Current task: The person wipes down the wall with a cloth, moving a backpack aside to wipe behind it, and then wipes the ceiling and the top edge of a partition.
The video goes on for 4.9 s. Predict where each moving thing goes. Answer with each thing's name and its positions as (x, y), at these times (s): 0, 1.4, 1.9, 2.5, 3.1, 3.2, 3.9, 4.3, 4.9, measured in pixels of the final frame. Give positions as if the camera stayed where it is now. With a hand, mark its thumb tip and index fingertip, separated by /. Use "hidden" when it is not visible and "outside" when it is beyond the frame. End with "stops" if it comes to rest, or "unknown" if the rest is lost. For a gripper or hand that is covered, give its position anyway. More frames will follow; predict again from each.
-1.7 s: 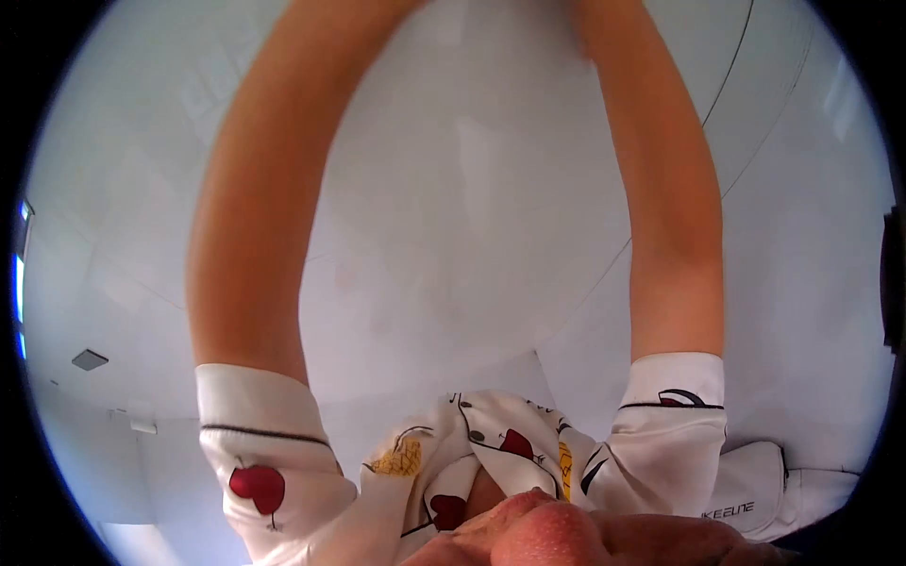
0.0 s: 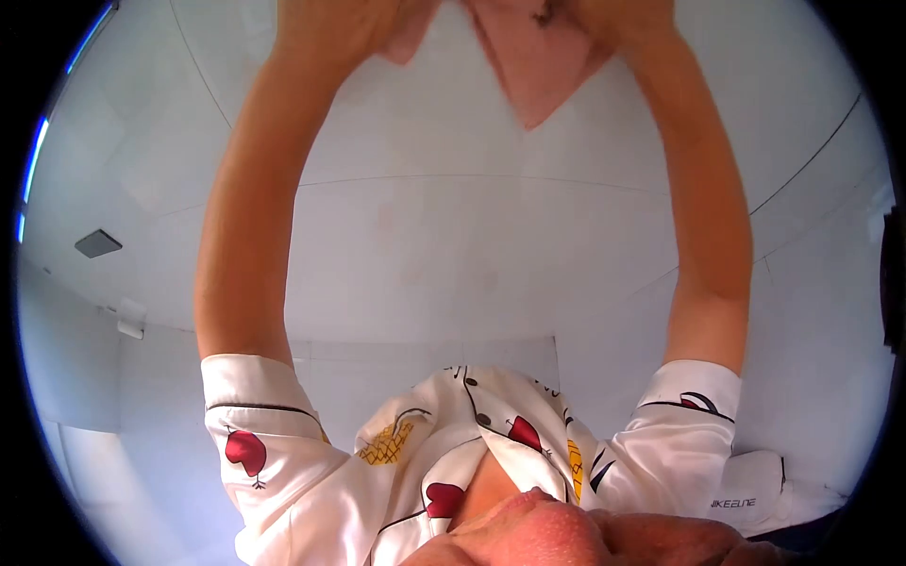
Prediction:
pink cloth: (527, 50) hidden (319, 195) (582, 133) (740, 160) (736, 164) (657, 220) (545, 169) (376, 165)

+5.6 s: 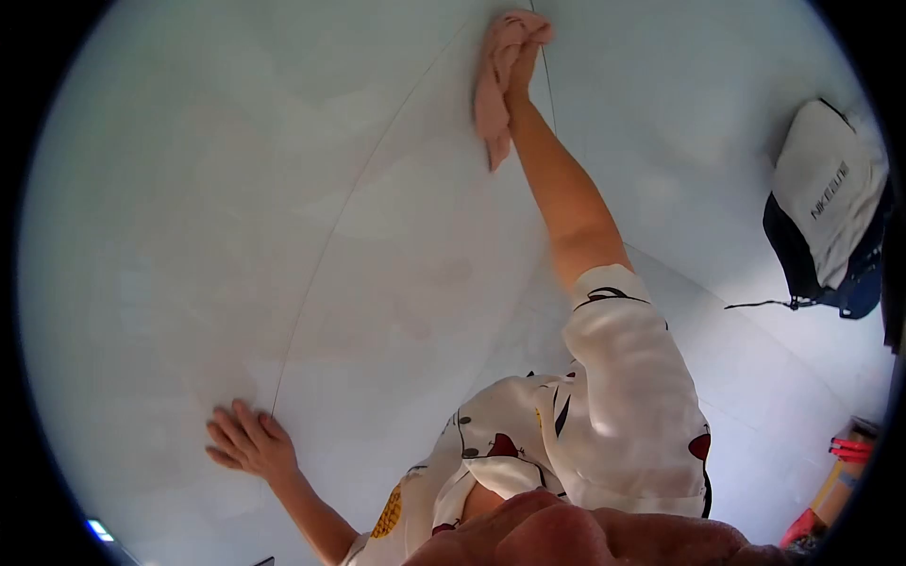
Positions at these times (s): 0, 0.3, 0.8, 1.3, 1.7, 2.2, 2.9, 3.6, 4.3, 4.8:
pink cloth: (503, 64) (530, 104) (483, 243) (394, 375) (428, 342) (527, 170) (535, 220) (441, 296) (253, 445) (194, 518)
left hand: (256, 414)/(230, 397) (257, 432)/(223, 419) (261, 375)/(234, 357) (337, 391)/(336, 375) (379, 362)/(388, 343) (403, 304)/(412, 283) (399, 301)/(403, 295) (419, 362)/(420, 348) (294, 496)/(271, 500) (146, 523)/(128, 532)
right hand: (533, 37)/(518, 27) (558, 82)/(542, 73) (495, 277)/(493, 258) (380, 399)/(379, 386) (422, 369)/(426, 352) (523, 196)/(533, 185) (549, 212)/(549, 216) (431, 344)/(436, 346) (266, 465)/(256, 451) (140, 505)/(115, 514)

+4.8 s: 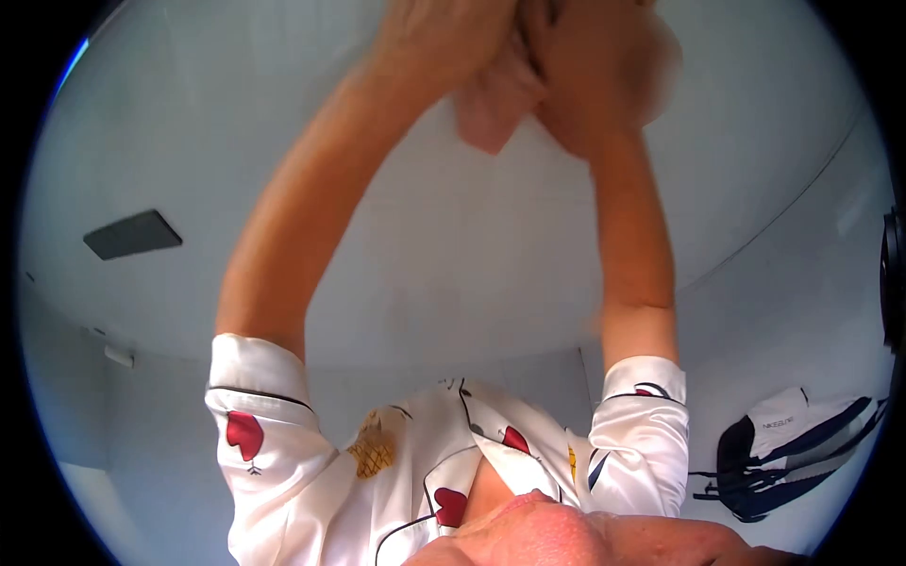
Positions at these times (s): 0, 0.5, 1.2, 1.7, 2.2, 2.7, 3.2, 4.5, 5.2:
pink cloth: (507, 85) (454, 152) (501, 161) outside outside outside outside (253, 125) (222, 226)
left hand: outside (446, 63)/(454, 33) (477, 197)/(485, 160) outside outside outside outside (242, 177)/(233, 135) (200, 236)/(205, 223)
right hand: outside (466, 73)/(485, 35) (478, 190)/(485, 157) outside outside outside outside (240, 171)/(242, 145) (217, 248)/(212, 242)

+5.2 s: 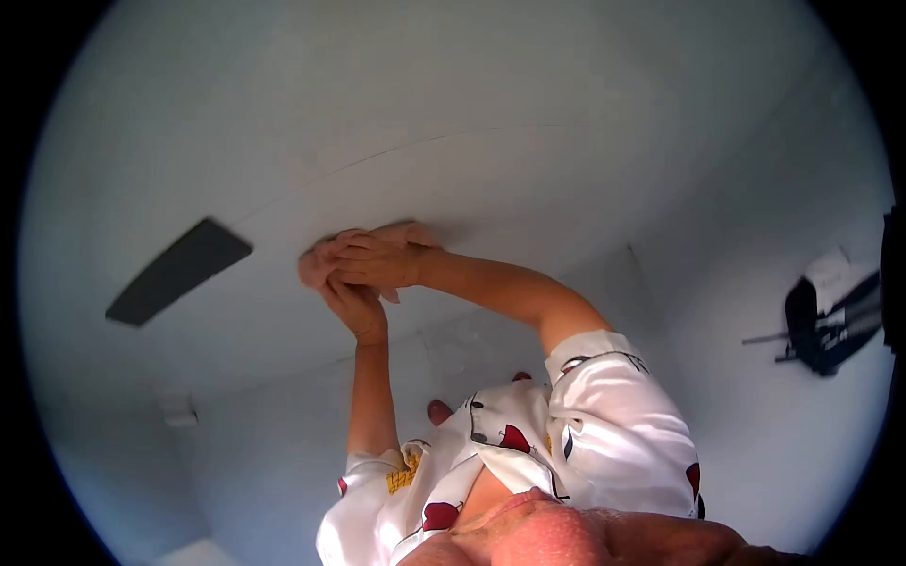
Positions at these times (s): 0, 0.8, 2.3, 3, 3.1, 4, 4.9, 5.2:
pink cloth: (354, 252) (640, 166) (646, 247) (503, 278) (486, 275) (821, 102) (819, 69) (834, 80)
left hand: (332, 271)/(328, 255) (481, 96)/(526, 58) (626, 173)/(667, 138) (660, 74)/(696, 75) (629, 64)/(666, 62) (638, 123)/(691, 101) (766, 118)/(802, 100) unknown
right hand: (355, 277)/(346, 273) (656, 143)/(661, 141) (668, 222)/(670, 221) (510, 245)/(506, 244) (492, 235)/(488, 234) unknown

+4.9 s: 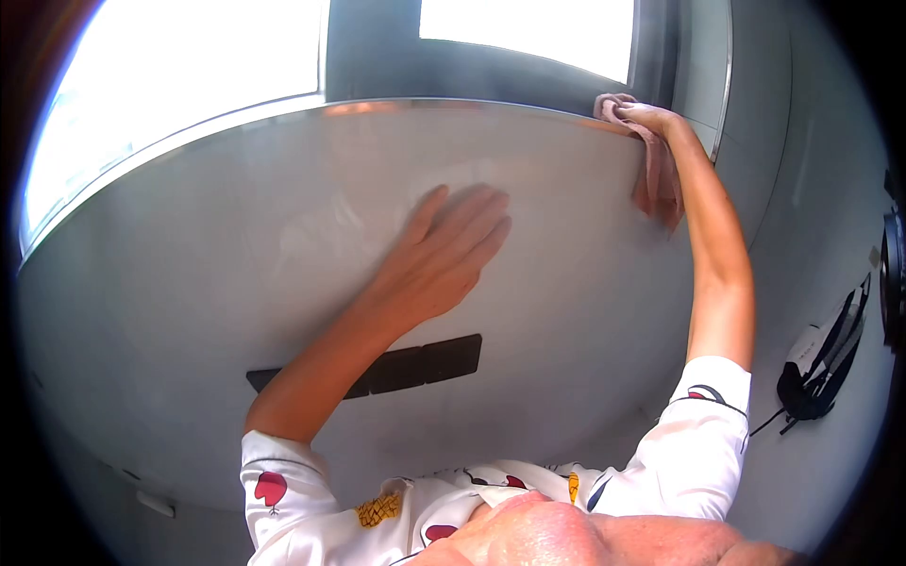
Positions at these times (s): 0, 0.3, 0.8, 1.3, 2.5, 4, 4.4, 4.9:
pink cloth: (648, 156) (647, 157) (622, 147) (618, 150) hidden (488, 212) (486, 239) (448, 215)
left hand: (473, 255)/(499, 227) (552, 243)/(577, 219) (483, 100)/(472, 80) (499, 132)/(488, 126) (417, 179)/(410, 174) (186, 249)/(182, 232) (343, 268)/(334, 225) (150, 244)/(129, 216)
right hand: (611, 110)/(604, 117) (600, 109)/(597, 108) (580, 99)/(571, 95) (586, 104)/(578, 109) unknown

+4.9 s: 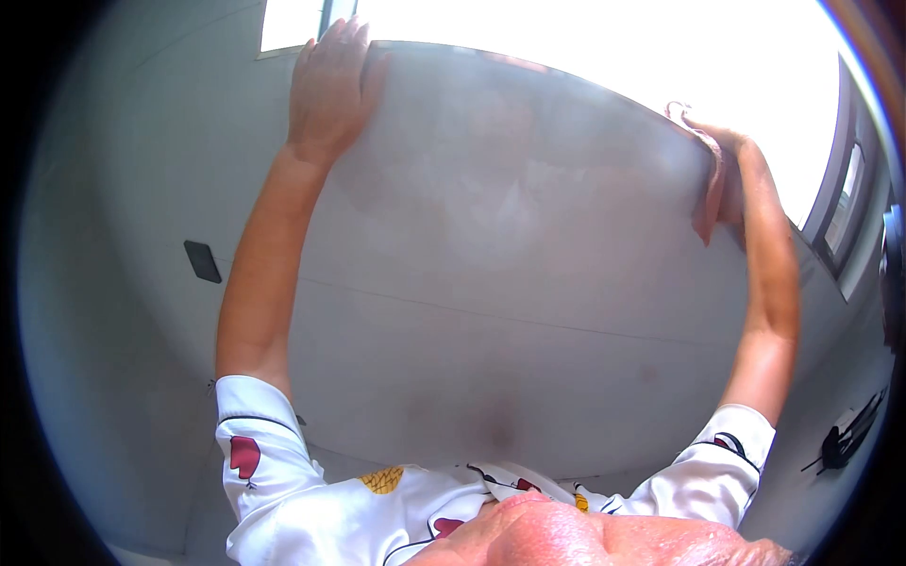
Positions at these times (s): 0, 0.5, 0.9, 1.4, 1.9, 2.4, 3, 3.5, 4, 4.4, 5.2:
pink cloth: (713, 177) (666, 38) outside outside outside (518, 15) (603, 374) (693, 401) (626, 406) (589, 427) (658, 399)
left hand: (382, 57)/(369, 20) outside outside outside outside outside (589, 397)/(553, 369) (713, 405)/(715, 367) (639, 378)/(670, 343) (599, 458)/(643, 430) (616, 417)/(609, 389)
right hand: (712, 122)/(695, 154) outside/(610, 21) outside outside outside outside (611, 329)/(589, 326) (699, 369)/(686, 375) (634, 449)/(587, 429) (585, 409)/(564, 401) (702, 330)/(689, 319)

